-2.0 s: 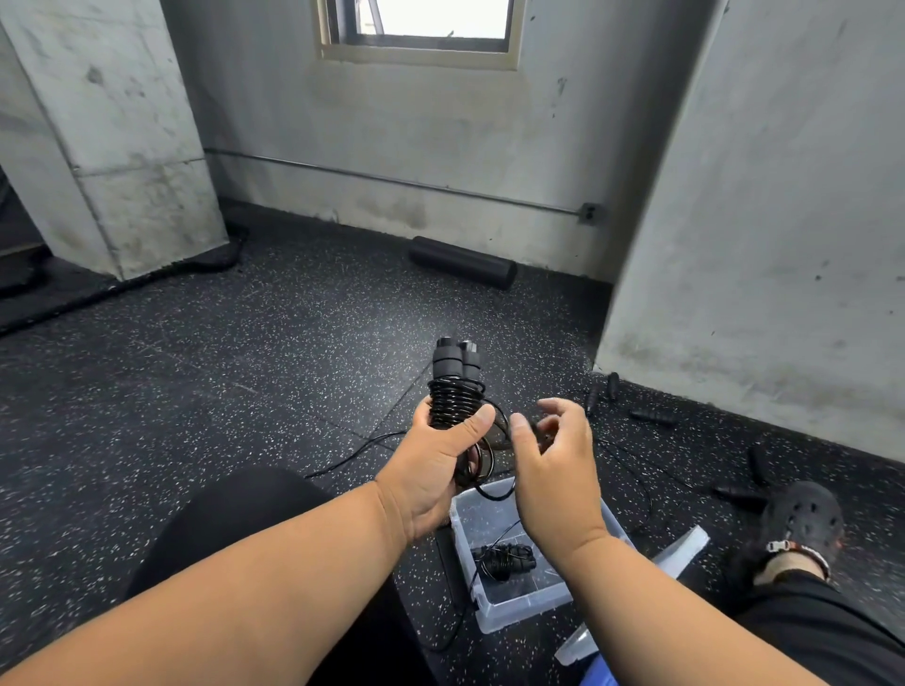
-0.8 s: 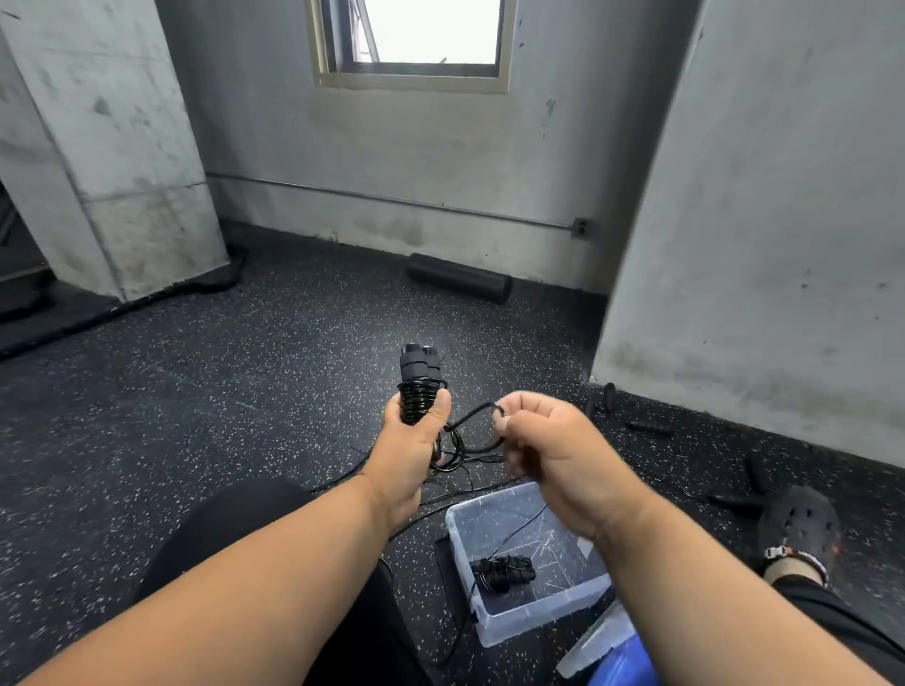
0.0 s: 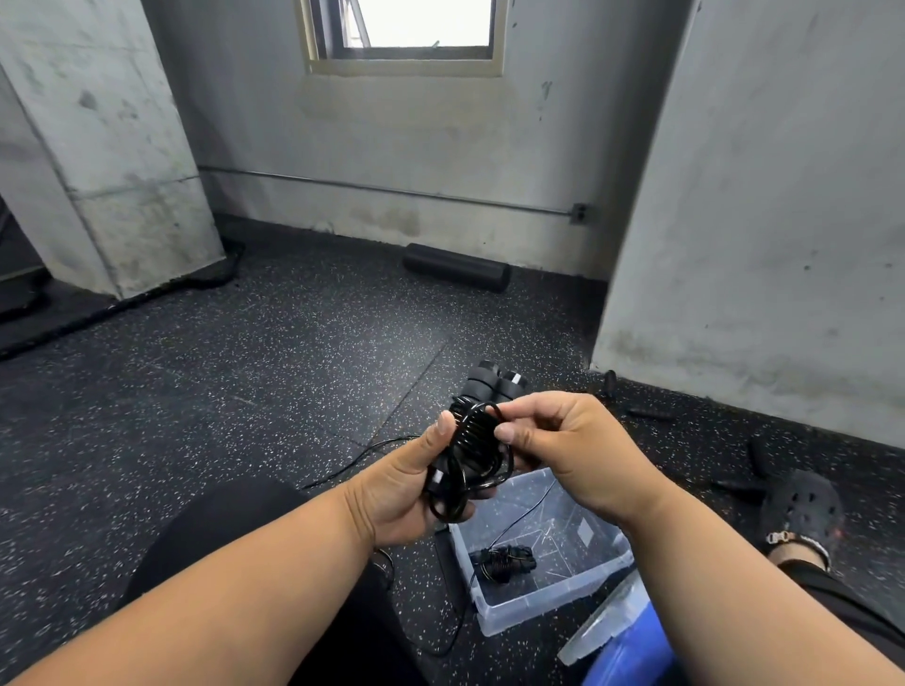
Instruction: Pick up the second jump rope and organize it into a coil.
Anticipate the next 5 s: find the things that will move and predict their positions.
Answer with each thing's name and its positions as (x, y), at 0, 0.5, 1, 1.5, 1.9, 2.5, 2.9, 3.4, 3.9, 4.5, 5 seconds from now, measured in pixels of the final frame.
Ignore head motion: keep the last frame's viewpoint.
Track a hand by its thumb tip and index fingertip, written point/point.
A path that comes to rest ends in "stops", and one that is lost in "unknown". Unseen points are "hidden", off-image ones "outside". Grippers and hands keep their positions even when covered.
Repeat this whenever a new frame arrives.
black jump rope with foam handles: (472, 436) (476, 448) (477, 451) (472, 451) (474, 462) (470, 457) (470, 456) (465, 446) (478, 465) (486, 473) (486, 472)
left hand: (461, 424)/(509, 445) (482, 446)/(509, 458) (474, 447)/(506, 459) (478, 445)/(503, 456) (481, 463)/(502, 456) (486, 452)/(500, 455) (481, 442)/(502, 457) (478, 430)/(491, 439) (498, 449)/(497, 452) (496, 439)/(515, 474) (492, 446)/(512, 482)
right hand: (498, 433)/(489, 416) (493, 442)/(513, 441) (506, 432)/(513, 434) (508, 430)/(521, 435) (500, 453)/(498, 444) (502, 435)/(518, 443) (494, 428)/(515, 427) (497, 417)/(499, 422) (505, 434)/(515, 428) (528, 442)/(540, 446) (547, 405)/(547, 399)

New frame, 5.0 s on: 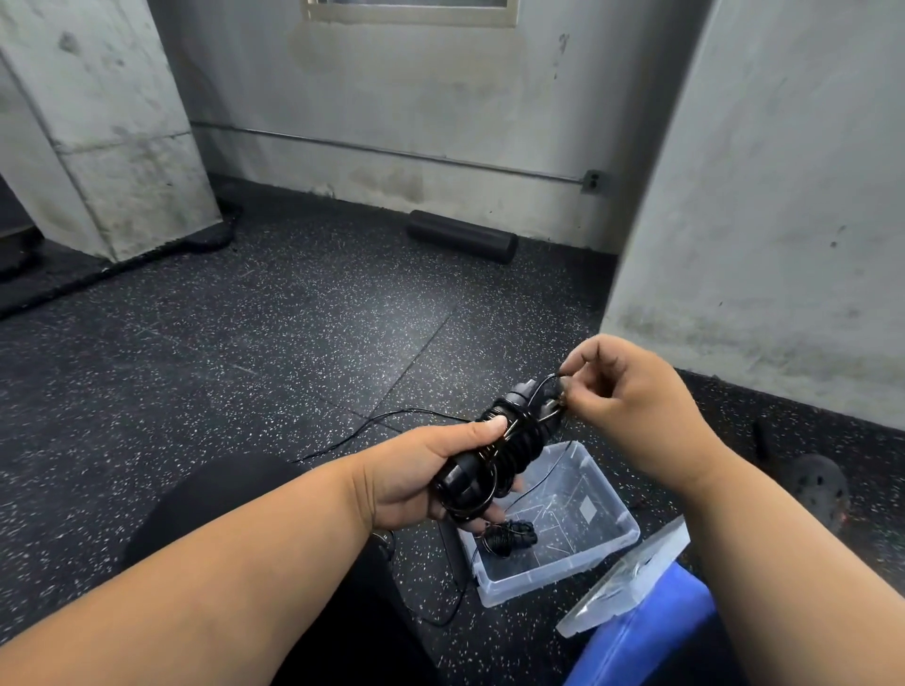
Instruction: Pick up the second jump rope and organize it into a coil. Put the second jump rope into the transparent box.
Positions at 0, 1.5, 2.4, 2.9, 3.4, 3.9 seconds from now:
black jump rope with foam handles: (498, 453) (519, 521) (527, 538) (537, 537) (535, 542) (515, 555)
left hand: (506, 425)/(525, 462) (490, 406)/(478, 418) (517, 406)/(502, 429) stops
right hand: (565, 383)/(566, 376) (541, 498)/(546, 501) (546, 517)/(544, 519) (536, 511)/(534, 523) (558, 521)/(554, 524) (537, 547)/(542, 545)

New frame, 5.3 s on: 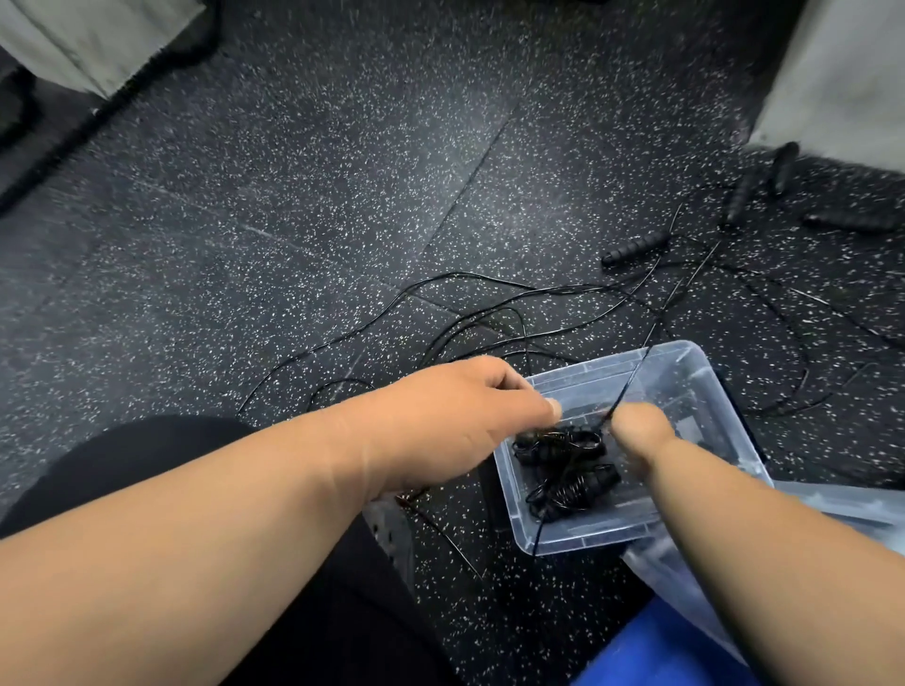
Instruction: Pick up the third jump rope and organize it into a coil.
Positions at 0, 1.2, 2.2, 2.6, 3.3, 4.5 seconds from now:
black jump rope with foam handles: (617, 405) (390, 490) outside outside outside outside
left hand: (567, 402)/(542, 414) (399, 399)/(430, 451) (452, 598)/(451, 636) (388, 554)/(460, 623) outside/(453, 683) outside/(524, 594)

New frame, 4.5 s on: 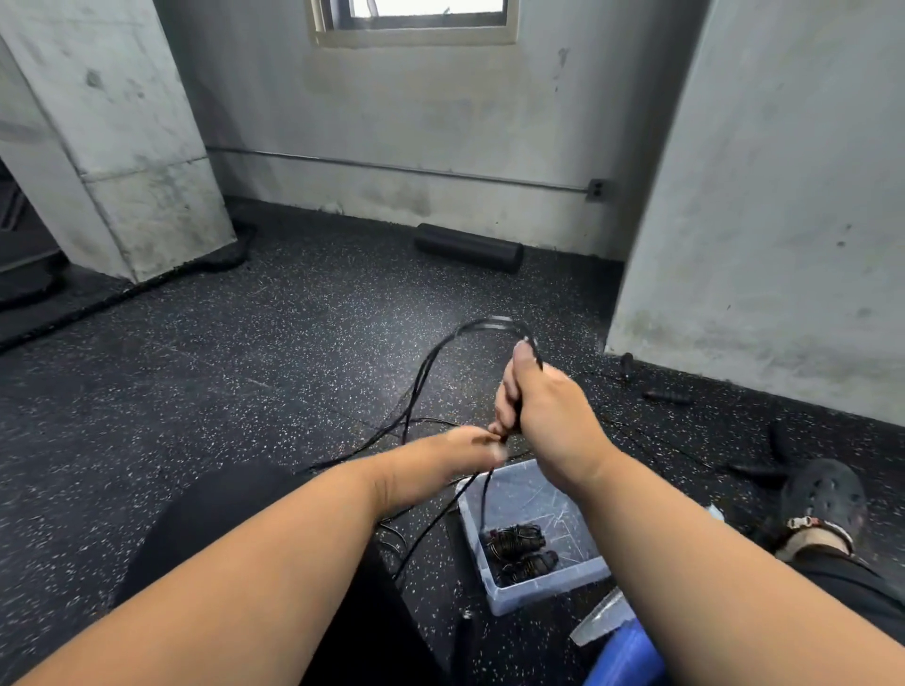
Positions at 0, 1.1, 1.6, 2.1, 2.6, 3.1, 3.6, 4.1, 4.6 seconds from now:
black jump rope with foam handles: (509, 410) (490, 401) (481, 473) (492, 490) (550, 435) (533, 534) (516, 513) (539, 541) (519, 542)
left hand: (510, 455)/(513, 446) (514, 374)/(532, 387) (520, 304)/(540, 300) (473, 257)/(489, 268) (501, 493)/(491, 521) (496, 340)/(518, 380) (467, 494)/(507, 468) (561, 514)/(575, 500) (551, 515)/(564, 499)
right hand: (518, 341)/(510, 397) (507, 410)/(489, 390) (451, 492)/(436, 491) (475, 417)/(461, 459) (570, 288)/(538, 318) (487, 445)/(481, 448) (514, 373)/(524, 415) (550, 329)/(553, 368) (552, 337)/(550, 366)

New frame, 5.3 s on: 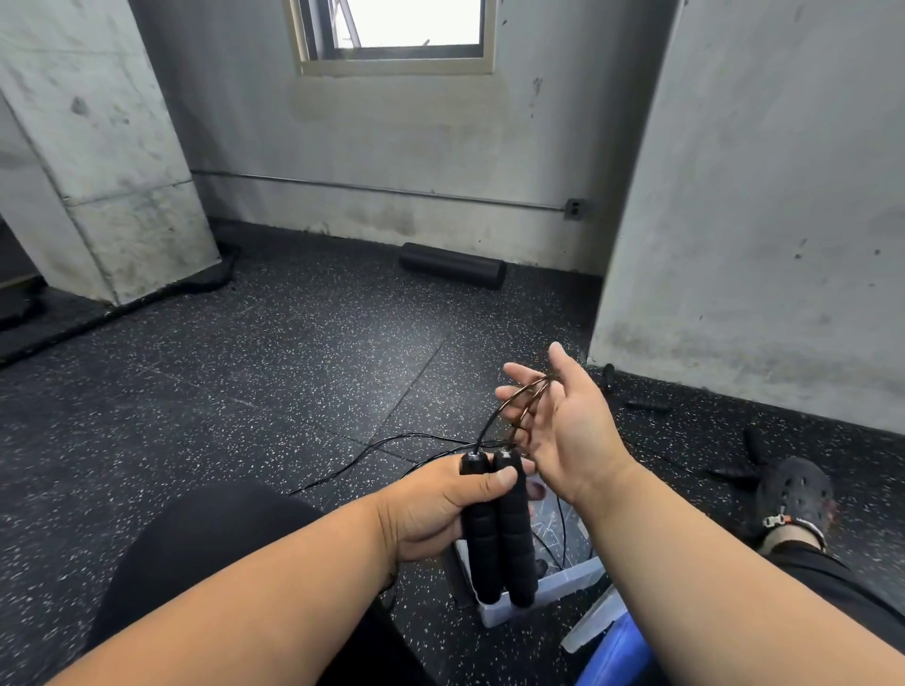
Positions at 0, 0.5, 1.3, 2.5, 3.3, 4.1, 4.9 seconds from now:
black jump rope with foam handles: (498, 528) (447, 442) (479, 435) (393, 378) (433, 435) (447, 452) (435, 420)
left hand: (516, 478)/(534, 477) (435, 385)/(458, 390) (459, 415)/(434, 384) (433, 400)/(443, 376) (431, 471)/(424, 454) (464, 493)/(472, 478) (448, 471)/(459, 434)
right hand: (547, 347)/(500, 375) (458, 452)/(454, 470) (502, 455)/(527, 451) (422, 497)/(437, 524) (507, 429)/(534, 428) (552, 394)/(560, 392) (472, 485)/(497, 487)

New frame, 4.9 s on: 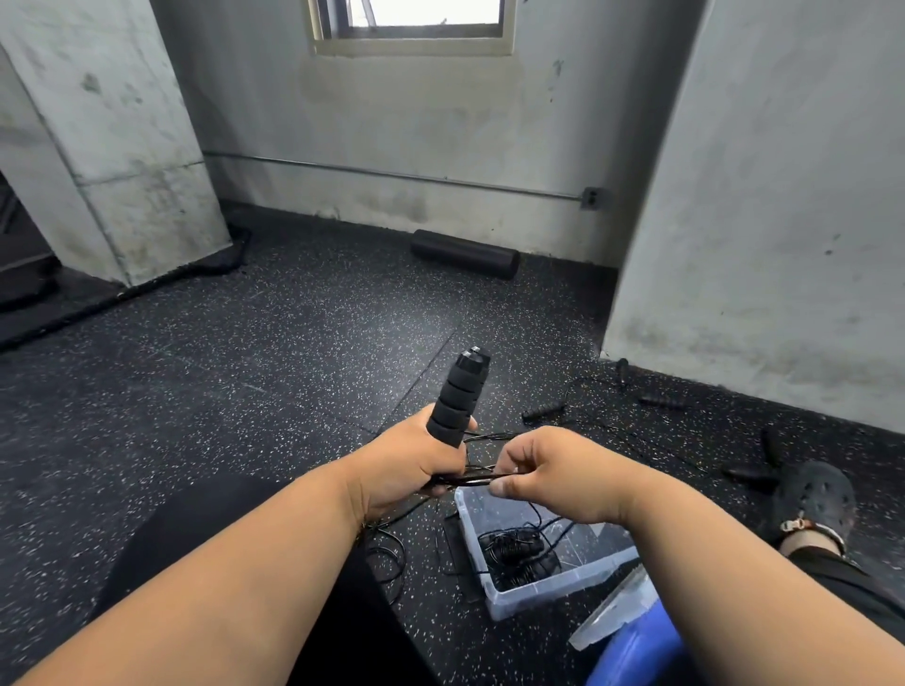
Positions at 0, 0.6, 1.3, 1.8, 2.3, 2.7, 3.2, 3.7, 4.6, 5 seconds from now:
black jump rope with foam handles: (451, 417) (467, 474) (501, 456) (451, 441) (450, 452) (500, 477) (451, 402) (469, 476) (448, 424) (477, 514)
left hand: (463, 471)/(474, 433) (454, 517)/(453, 478) (521, 504)/(493, 453) (448, 482)/(434, 438) (447, 483)/(434, 462) (499, 508)/(494, 475) (482, 425)/(463, 402) (501, 524)/(470, 464) (468, 458)/(456, 411) (470, 561)/(488, 499)
right hand: (488, 486)/(514, 489) (478, 476)/(489, 467) (508, 463)/(505, 471) (461, 482)/(488, 492) (440, 502)/(484, 509) (491, 426)/(528, 433) (479, 446)/(495, 484) (466, 479)/(485, 466) (470, 472)/(485, 486) (474, 519)/(499, 489)

